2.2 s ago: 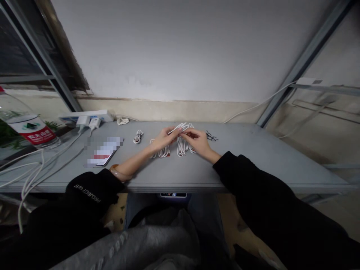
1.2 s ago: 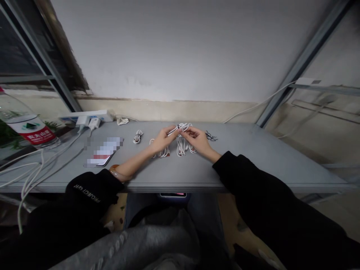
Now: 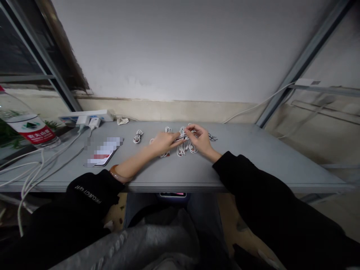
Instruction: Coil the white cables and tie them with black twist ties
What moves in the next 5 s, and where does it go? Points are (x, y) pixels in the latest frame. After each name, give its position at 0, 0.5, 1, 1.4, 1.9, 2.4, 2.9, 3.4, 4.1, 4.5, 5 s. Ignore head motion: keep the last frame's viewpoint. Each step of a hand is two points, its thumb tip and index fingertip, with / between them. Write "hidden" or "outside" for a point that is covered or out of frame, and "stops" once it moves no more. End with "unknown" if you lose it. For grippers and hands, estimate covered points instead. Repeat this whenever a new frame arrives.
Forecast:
coiled white cable: (180, 140) (179, 135) (179, 135) (180, 136) (182, 134) (182, 133) (183, 132) (184, 131) (182, 130) (180, 134) (172, 129)
black twist tie: (184, 137) (180, 134) hidden hidden hidden (183, 131) hidden hidden (182, 129) hidden hidden
left hand: (184, 141)/(178, 142) (180, 139)/(173, 137) (180, 138)/(175, 139) (182, 136)/(181, 141) (184, 130)/(175, 140) (182, 138)/(184, 130) (179, 135)/(184, 132) (178, 134)/(183, 132) (177, 135)/(181, 122) (183, 138)/(184, 121) (181, 128)/(176, 113)
right hand: (184, 130)/(185, 130) (181, 135)/(183, 135) (180, 134)/(182, 135) (181, 132)/(179, 131) (178, 138)/(177, 133) (179, 133)/(181, 135) (178, 134)/(180, 135) (178, 134)/(178, 136) (180, 133)/(181, 138) (184, 134)/(185, 141) (178, 140)/(178, 144)

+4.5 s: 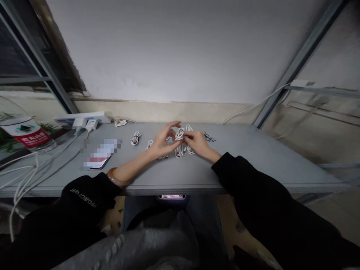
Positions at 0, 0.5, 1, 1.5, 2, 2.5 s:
coiled white cable: (178, 135) (170, 131) (176, 138) (184, 130) (181, 134) (171, 127)
black twist tie: hidden hidden hidden (184, 129) (181, 130) (171, 122)
left hand: (181, 140)/(181, 122) (178, 130)/(174, 115) (173, 127)/(178, 128) (183, 135)/(179, 142) (185, 135)/(180, 144) (172, 127)/(169, 135)
right hand: (182, 135)/(183, 142) (176, 141)/(177, 145) (179, 137)/(183, 145) (186, 129)/(188, 138) (183, 130)/(186, 138) (186, 125)/(183, 132)

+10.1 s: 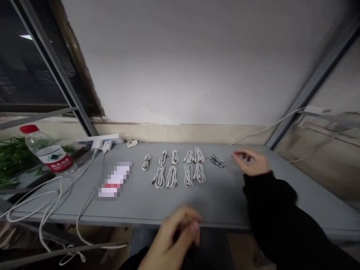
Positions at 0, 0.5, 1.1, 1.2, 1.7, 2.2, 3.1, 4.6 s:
coiled white cable: (175, 157) (175, 157) (174, 156) (175, 155) (172, 146) (173, 148) (175, 154) (185, 162)
black twist tie: hidden hidden hidden hidden (211, 156) (205, 156) (189, 156) (185, 165)
right hand: (233, 153)/(234, 154) (212, 155)/(213, 157) (210, 154)/(210, 157) (212, 153)/(211, 155) (214, 148)/(213, 148) (206, 149)/(203, 148) (193, 158)/(190, 156) (188, 166)/(184, 166)

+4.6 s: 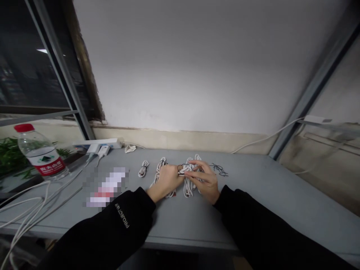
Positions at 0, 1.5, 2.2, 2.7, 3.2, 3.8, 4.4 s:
left hand: (182, 172)/(182, 174) (186, 169)/(191, 164) (184, 162)/(184, 170) (188, 160)/(181, 177) (186, 157)/(180, 178) (185, 158)/(185, 179) (195, 170)/(190, 176)

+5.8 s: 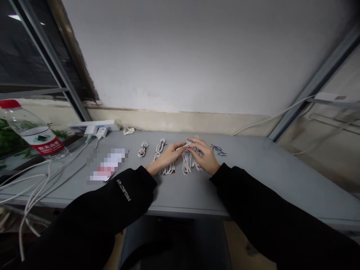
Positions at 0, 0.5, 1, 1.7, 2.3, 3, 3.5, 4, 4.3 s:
coiled white cable: (186, 146) (185, 148) (187, 149) (186, 148) (188, 148) (192, 149) (189, 148) (175, 141) (176, 146)
black twist tie: hidden hidden (188, 148) (189, 147) (188, 146) hidden hidden (175, 140) (176, 144)
left hand: (189, 146)/(190, 147) (189, 147)/(190, 145) (188, 149)/(191, 148) (190, 149)/(193, 146) (190, 151)/(192, 147) (188, 149)/(191, 149) (185, 147)/(188, 145) (174, 139)/(167, 136) (177, 144)/(176, 142)
right hand: (189, 148)/(186, 148) (191, 146)/(187, 146) (189, 147)/(190, 144) (190, 145)/(190, 147) (192, 144)/(191, 147) (190, 146)/(194, 151) (190, 145)/(192, 150) (191, 148)/(190, 146) (191, 148)/(188, 147)

